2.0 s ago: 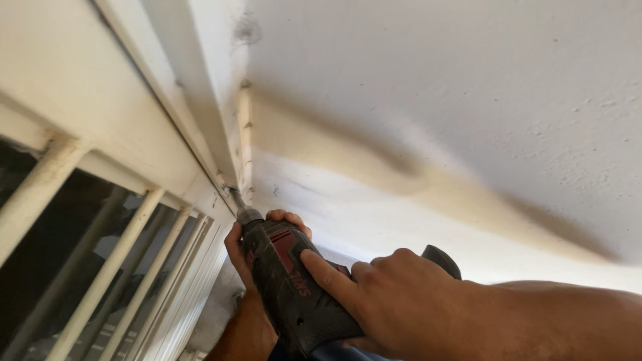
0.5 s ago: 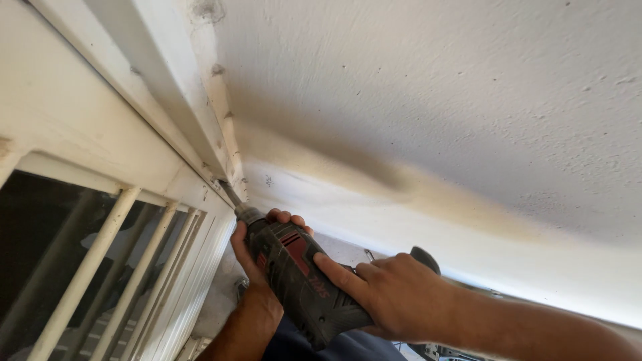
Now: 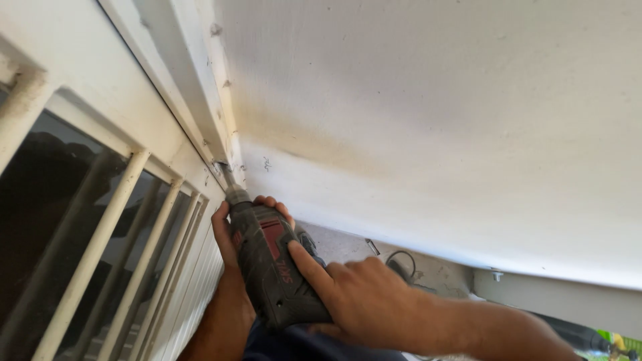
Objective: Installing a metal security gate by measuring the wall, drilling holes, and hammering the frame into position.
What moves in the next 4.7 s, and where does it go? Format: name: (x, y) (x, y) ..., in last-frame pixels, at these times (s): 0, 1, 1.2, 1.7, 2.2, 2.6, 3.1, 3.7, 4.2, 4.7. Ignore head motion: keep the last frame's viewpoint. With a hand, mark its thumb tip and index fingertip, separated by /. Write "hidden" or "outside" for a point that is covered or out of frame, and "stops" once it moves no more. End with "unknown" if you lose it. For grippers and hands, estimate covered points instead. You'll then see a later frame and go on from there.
black and red corded power drill: (271, 261) (251, 267) (245, 266) (252, 245) (259, 238) (264, 235) (268, 230) (263, 230) (274, 233) (277, 246)
left hand: (226, 202)/(262, 202) (209, 221)/(271, 216) (211, 219)/(267, 210) (214, 213)/(258, 196) (214, 214)/(266, 197) (219, 212)/(269, 193) (222, 211)/(271, 194) (218, 213)/(264, 191) (227, 210)/(270, 191) (229, 216)/(274, 201)
right hand: (309, 331)/(293, 243) (282, 337)/(258, 273) (288, 307)/(247, 269) (296, 262)/(244, 242) (303, 249)/(249, 236) (315, 245)/(259, 231) (326, 245)/(267, 227) (312, 237)/(254, 225) (332, 245)/(274, 231) (327, 273)/(282, 247)

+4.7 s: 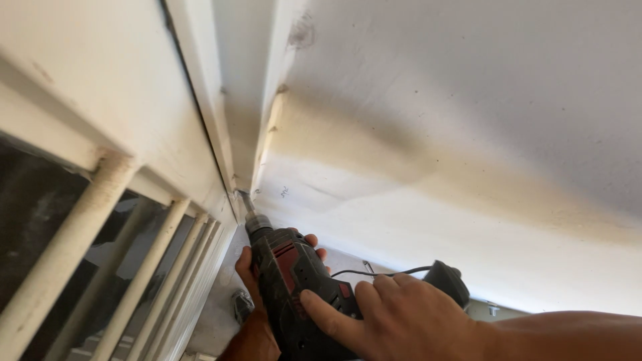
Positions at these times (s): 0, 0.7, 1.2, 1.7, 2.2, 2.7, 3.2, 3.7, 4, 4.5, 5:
black and red corded power drill: (297, 288) (269, 299) (286, 303) (290, 304) (290, 310) (287, 304) (284, 297) (293, 328) (281, 317) (256, 303) (264, 296)
left hand: (246, 247)/(293, 235) (228, 248)/(276, 242) (240, 256)/(288, 248) (248, 255)/(289, 252) (254, 260)/(290, 259) (260, 261)/(289, 257) (266, 260)/(286, 254) (257, 274)/(308, 283) (248, 261)/(289, 268) (225, 257)/(267, 249) (227, 255)/(269, 242)
right hand: (351, 325)/(306, 294) (314, 336)/(269, 310) (338, 345)/(295, 316) (341, 346)/(304, 318) (332, 341)/(306, 323) (326, 331)/(306, 317) (315, 322)/(307, 311) outside/(309, 343) (324, 359)/(293, 334) (292, 347)/(245, 322) (297, 335)/(253, 310)

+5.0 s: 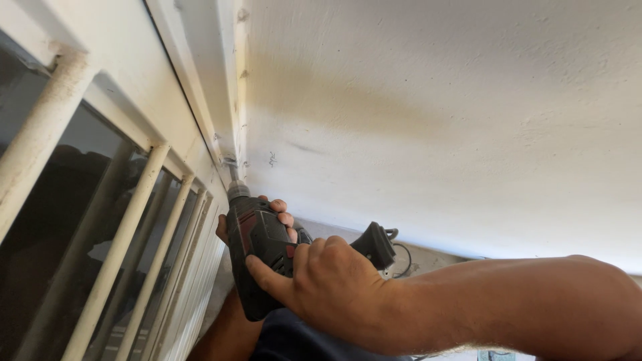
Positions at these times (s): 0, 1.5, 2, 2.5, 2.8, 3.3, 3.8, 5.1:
black and red corded power drill: (261, 249) (283, 238) (285, 238) (288, 240) (291, 240) (291, 247) (287, 255) (271, 239)
left hand: (222, 219)/(261, 201) (236, 208)/(290, 199) (238, 206)/(283, 198) (242, 207)/(285, 201) (245, 207)/(286, 204) (246, 211)/(288, 209) (247, 216)/(292, 220) (228, 203)/(279, 203)
right hand: (295, 277)/(251, 259) (335, 248)/(284, 231) (341, 251)/(290, 230) (341, 254)/(298, 235) (341, 258)/(301, 237) (340, 267)/(305, 247) (327, 280)/(301, 260) (323, 260)/(277, 230)

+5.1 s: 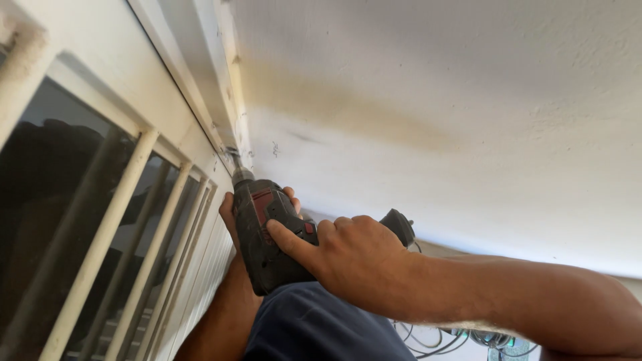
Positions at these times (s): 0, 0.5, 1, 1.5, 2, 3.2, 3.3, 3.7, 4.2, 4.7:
black and red corded power drill: (269, 231) (274, 227) (269, 223) (270, 228) (270, 223) (281, 240) (285, 244) (286, 249) (317, 285) (354, 304)
left hand: (229, 193)/(279, 195) (230, 190)/(289, 187) (226, 190)/(283, 181) (228, 191)/(285, 181) (229, 194)/(287, 185) (237, 191)/(280, 192) (243, 186)/(271, 193) (258, 194)/(271, 202) (286, 250)/(295, 247) (349, 282)/(356, 284)
right hand: (319, 254)/(274, 222) (327, 242)/(274, 211) (322, 237)/(267, 208) (318, 243)/(266, 212) (314, 242)/(265, 214) (335, 266)/(286, 250) (339, 268)/(289, 259) (336, 283)/(296, 271) (349, 292)/(349, 296) (382, 287)/(363, 278)

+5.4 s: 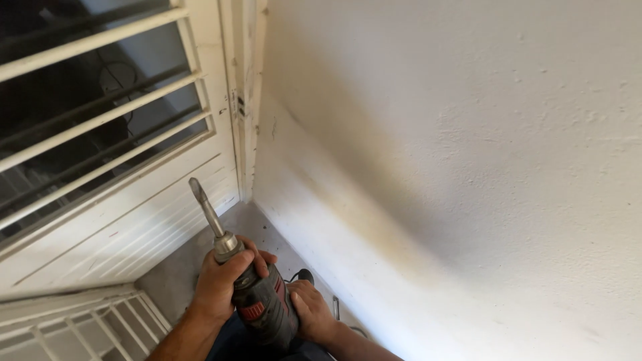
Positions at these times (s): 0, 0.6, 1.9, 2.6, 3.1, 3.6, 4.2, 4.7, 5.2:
black and red corded power drill: (261, 303) (227, 295) outside outside outside outside hidden hidden hidden
metal hammer: hidden hidden hidden outside outside outside outside outside (281, 298)
left hand: (251, 254)/(253, 254) (228, 246)/(228, 244) outside outside outside outside outside outside outside
right hand: (283, 315)/(288, 292) (243, 341)/(258, 284) outside outside outside outside outside outside (286, 323)/(293, 316)

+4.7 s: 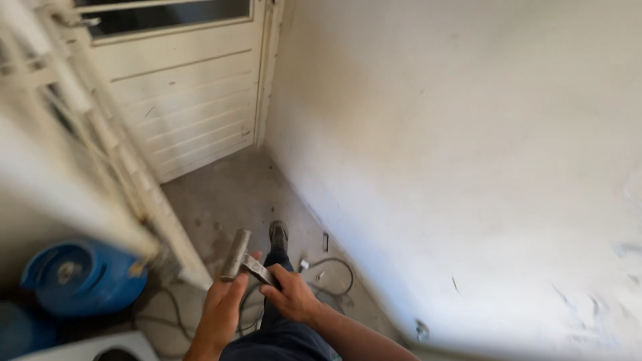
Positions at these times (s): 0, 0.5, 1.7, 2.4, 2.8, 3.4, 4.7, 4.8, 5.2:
metal hammer: (257, 270) (284, 122) (271, 31) (270, 30) (272, 27) (267, 42) (268, 30) stops
left hand: (244, 272)/(255, 252) (277, 116)/(275, 127) (233, 43)/(240, 47) (239, 39)/(247, 42) (241, 37)/(248, 41) (244, 39)/(251, 43) (241, 35)/(248, 39) stops
right hand: (261, 288)/(267, 281) (287, 113)/(291, 120) (265, 25)/(274, 31) (266, 19)/(274, 27) (267, 16)/(276, 23) (265, 30)/(275, 35) (266, 17)/(276, 24) (268, 15)/(277, 23) (268, 10)/(276, 20)

